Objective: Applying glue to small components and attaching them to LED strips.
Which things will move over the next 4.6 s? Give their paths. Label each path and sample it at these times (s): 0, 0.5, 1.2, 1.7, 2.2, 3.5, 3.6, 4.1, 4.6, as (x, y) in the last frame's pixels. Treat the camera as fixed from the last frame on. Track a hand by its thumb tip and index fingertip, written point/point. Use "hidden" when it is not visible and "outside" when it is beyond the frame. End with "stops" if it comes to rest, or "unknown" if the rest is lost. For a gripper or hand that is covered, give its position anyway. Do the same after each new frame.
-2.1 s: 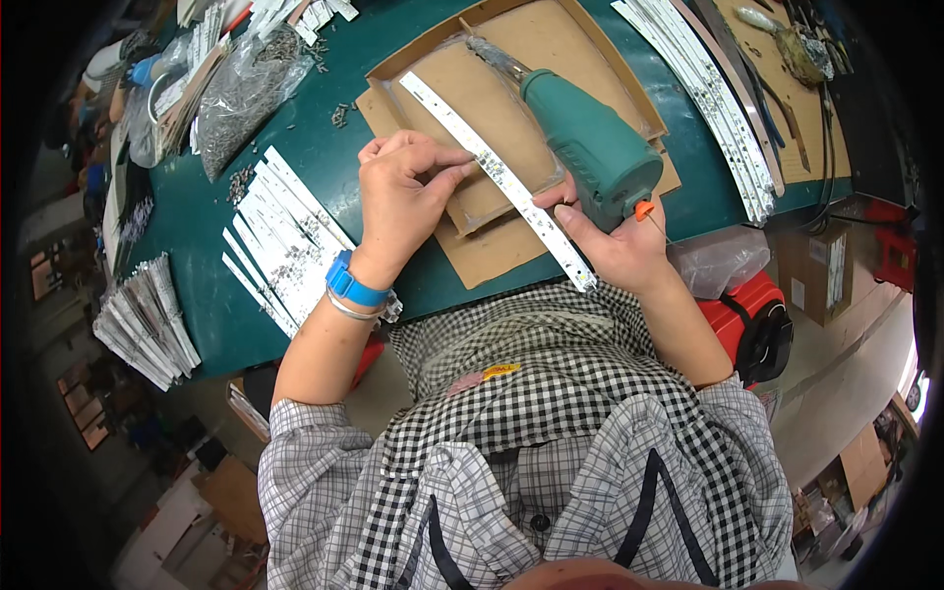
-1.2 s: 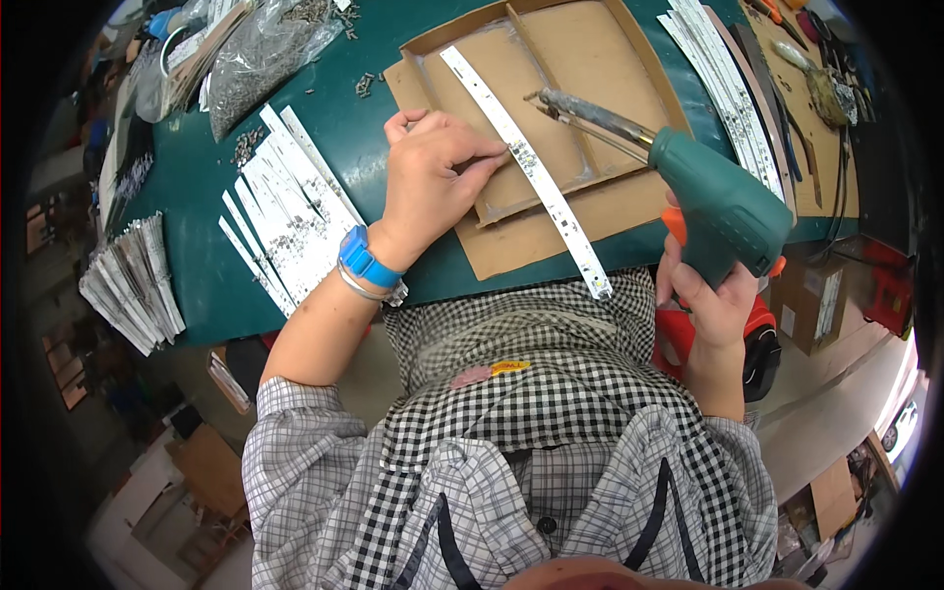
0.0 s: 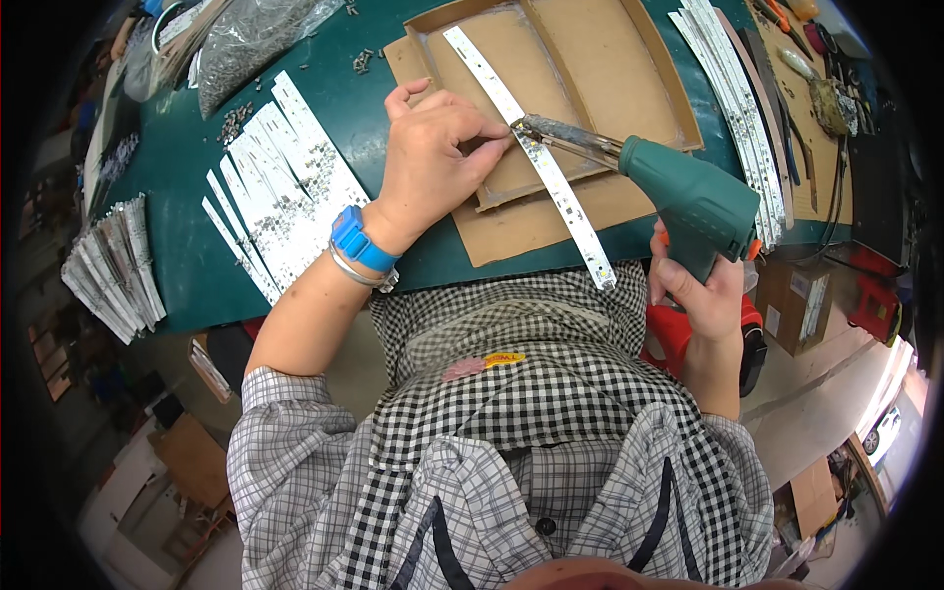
green soldering gun: (683, 192) (687, 186) (844, 241) (794, 194) (801, 134) (855, 155) (871, 195) (635, 124) (669, 254)
white LED strip: (538, 152) (538, 153) (535, 153) (550, 163) (319, 171) hidden hidden hidden hidden
white LED strip: hidden hidden hidden hidden hidden (787, 99) (787, 109) (528, 152) (535, 159)
left hand: (500, 139)/(498, 135) (502, 140)/(498, 138) (496, 141)/(497, 129) (579, 272)/(616, 263) (407, 283)/(427, 262) (304, 69)/(299, 57) (306, 70)/(298, 61) (389, 91)/(389, 82) (502, 144)/(526, 122)
right hand: (654, 266)/(663, 213) (658, 263)/(662, 212) (774, 261)/(805, 219) (767, 222)/(810, 207) (784, 155)/(813, 140) (806, 175)/(832, 163) (800, 197)/(833, 181) (599, 210)/(635, 146) (596, 280)/(657, 221)

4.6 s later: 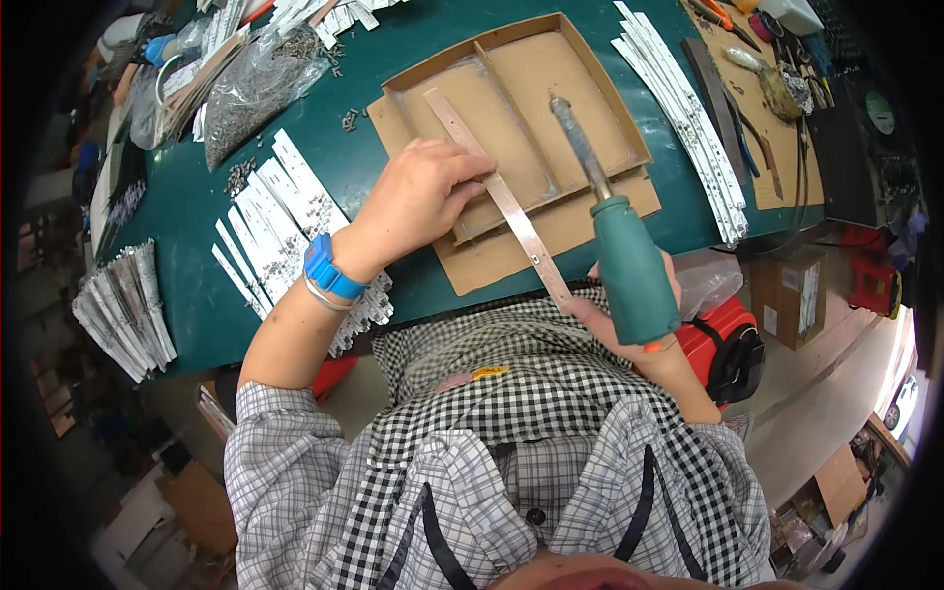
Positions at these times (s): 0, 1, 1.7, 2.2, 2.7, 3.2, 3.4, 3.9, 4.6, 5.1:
green soldering gun: (630, 263) (675, 198) (640, 151) (573, 144) (564, 138) (570, 138) (571, 137) (557, 145) stops
white LED strip: (501, 195) (503, 185) (507, 184) (497, 173) (503, 177) stops
left hand: (473, 185)/(492, 163) (490, 215)/(487, 172) (520, 245)/(525, 230) (459, 177)/(463, 169) (468, 169)/(472, 161) (474, 170)/(480, 161) stops
right hand: (568, 296)/(614, 234) (574, 253)/(601, 212) (541, 235)/(583, 148) (529, 215)/(545, 182) (524, 218)/(548, 162) (528, 212)/(551, 165) (526, 212)/(551, 162) (522, 224)/(548, 155) stops

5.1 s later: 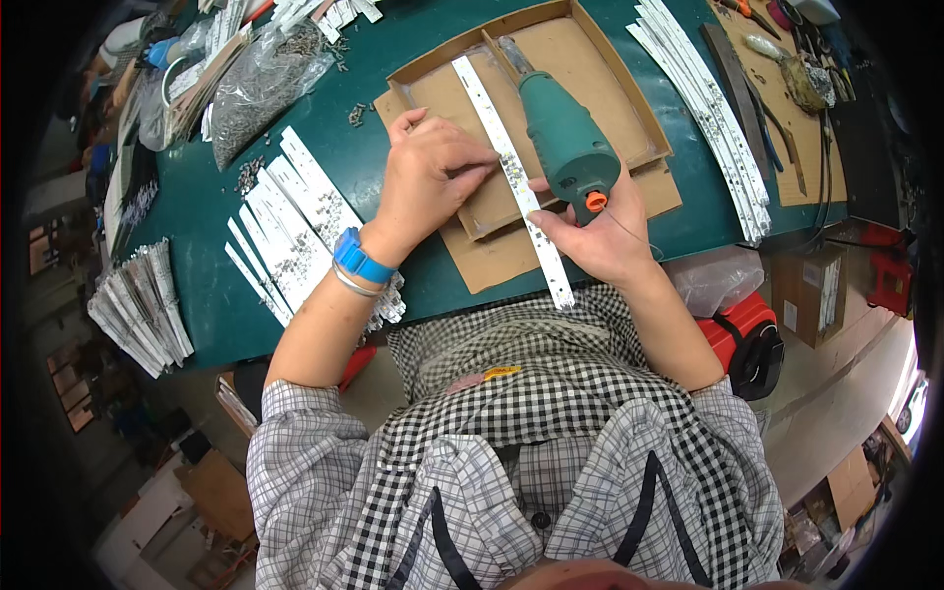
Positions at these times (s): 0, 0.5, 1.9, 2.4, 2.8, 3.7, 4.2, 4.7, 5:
green soldering gun: (565, 136) (566, 135) (571, 133) (685, 164) (682, 203) (664, 182) (668, 183) (701, 177) (730, 176)
right hand: (536, 216)/(564, 142) (536, 216)/(565, 141) (541, 213)/(562, 150) (628, 234)/(643, 166) (653, 277)/(663, 215) (641, 261)/(642, 227) (646, 265)/(649, 221) (676, 260)/(674, 191) (695, 258)/(693, 182)

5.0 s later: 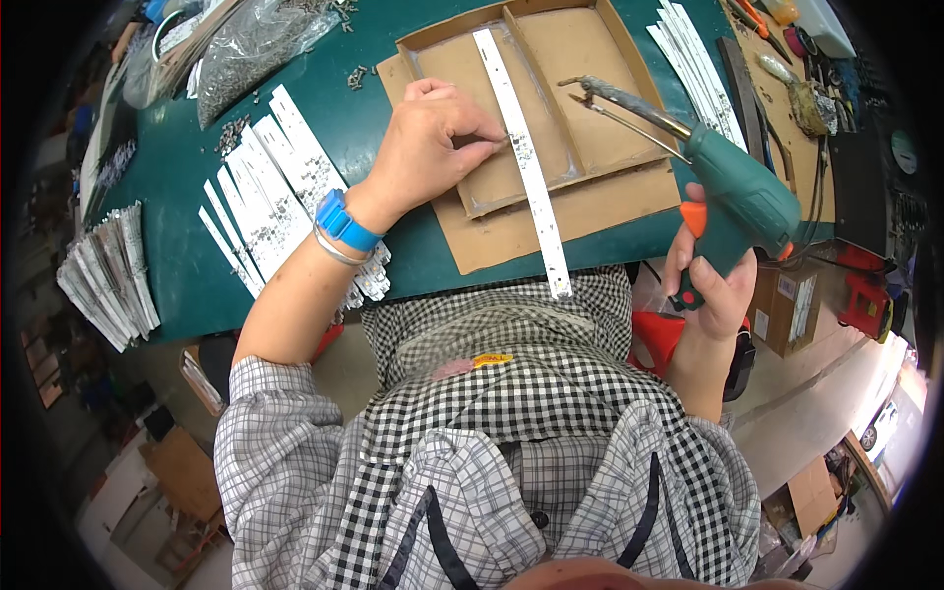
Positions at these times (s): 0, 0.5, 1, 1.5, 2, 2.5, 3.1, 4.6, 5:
green soldering gun: (737, 184) (837, 273) (794, 173) (806, 169) (833, 198) (682, 196) (701, 184) (613, 166) (612, 166)
white LED strip: (528, 159) (521, 155) (416, 143) (316, 191) hidden hidden hidden hidden hidden
white LED strip: hidden hidden hidden hidden (737, 95) (520, 156) stops
left hand: (486, 143)/(491, 137) (548, 280)/(580, 261) (492, 306)/(523, 280) (343, 289)/(362, 272) (327, 272)/(340, 253) (372, 74)/(365, 61) (361, 66)/(363, 60) (484, 148)/(481, 138) (486, 146)/(486, 137)
right hand: (698, 258)/(698, 185) (770, 258)/(813, 237) (754, 198)/(797, 189) (758, 195)/(787, 184) (773, 204)/(808, 188) (598, 255)/(630, 221) (618, 228)/(650, 210) (566, 233)/(598, 165) (565, 236)/(595, 169)

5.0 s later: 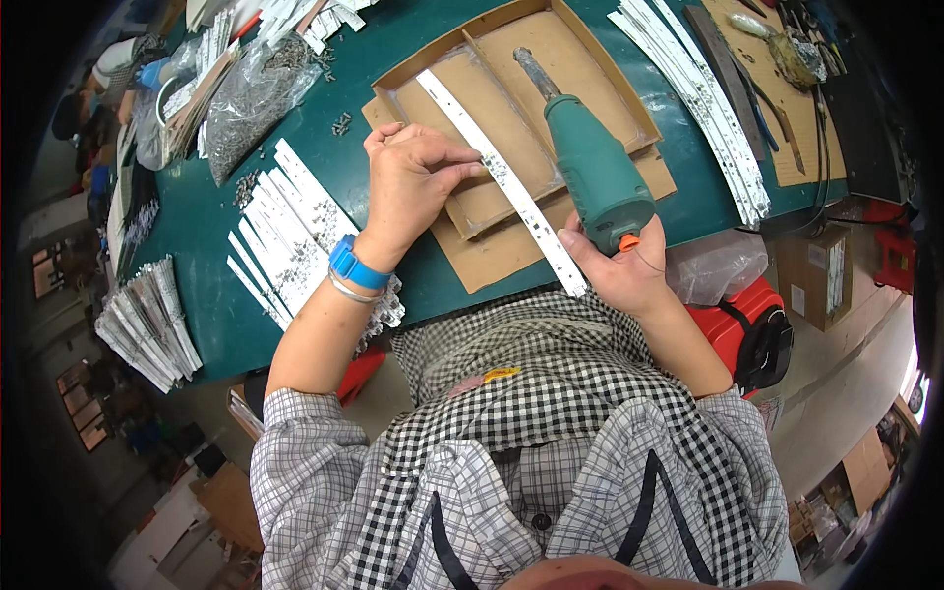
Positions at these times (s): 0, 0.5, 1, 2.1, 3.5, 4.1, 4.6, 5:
green soldering gun: (596, 165) (592, 166) (623, 168) (659, 189) (656, 182) (659, 175) (780, 181) (869, 234)
right hand: (561, 242)/(581, 171) (560, 242)/(579, 169) (566, 252)/(589, 184) (638, 269)/(641, 204) (634, 267)/(637, 211) (640, 262)/(641, 208) (738, 258)/(738, 172) (801, 269)/(832, 200)

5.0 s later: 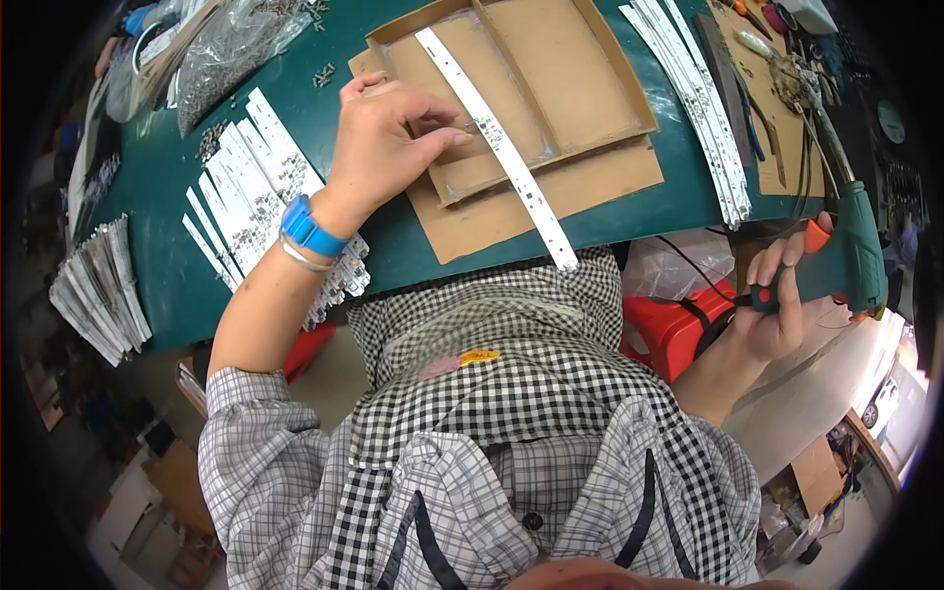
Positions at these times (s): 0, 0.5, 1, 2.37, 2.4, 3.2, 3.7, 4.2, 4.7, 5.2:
green soldering gun: (853, 248) (794, 168) (776, 148) (670, 167) (671, 167) (682, 128) (646, 126) (623, 119) (598, 118) (597, 115)
white LED strip: (501, 145) (494, 137) (286, 218) hidden hidden hidden hidden hidden hidden hidden
left hand: (453, 134)/(448, 122) (536, 251)/(567, 238) (359, 314)/(378, 293) (330, 85)/(325, 76) (330, 86)/(325, 78) (452, 152)/(457, 134) (555, 216)/(546, 198) (490, 146)/(493, 133) (471, 115)/(479, 102) (473, 118)/(483, 105)
right hand: (786, 270)/(818, 212) (745, 190)/(784, 176) (737, 179)/(767, 174) (608, 208)/(636, 173) (610, 207)/(638, 172) (605, 188)/(626, 141) (572, 201)/(586, 167) (569, 183)/(583, 150) (557, 178)/(579, 135) (554, 179)/(579, 134)

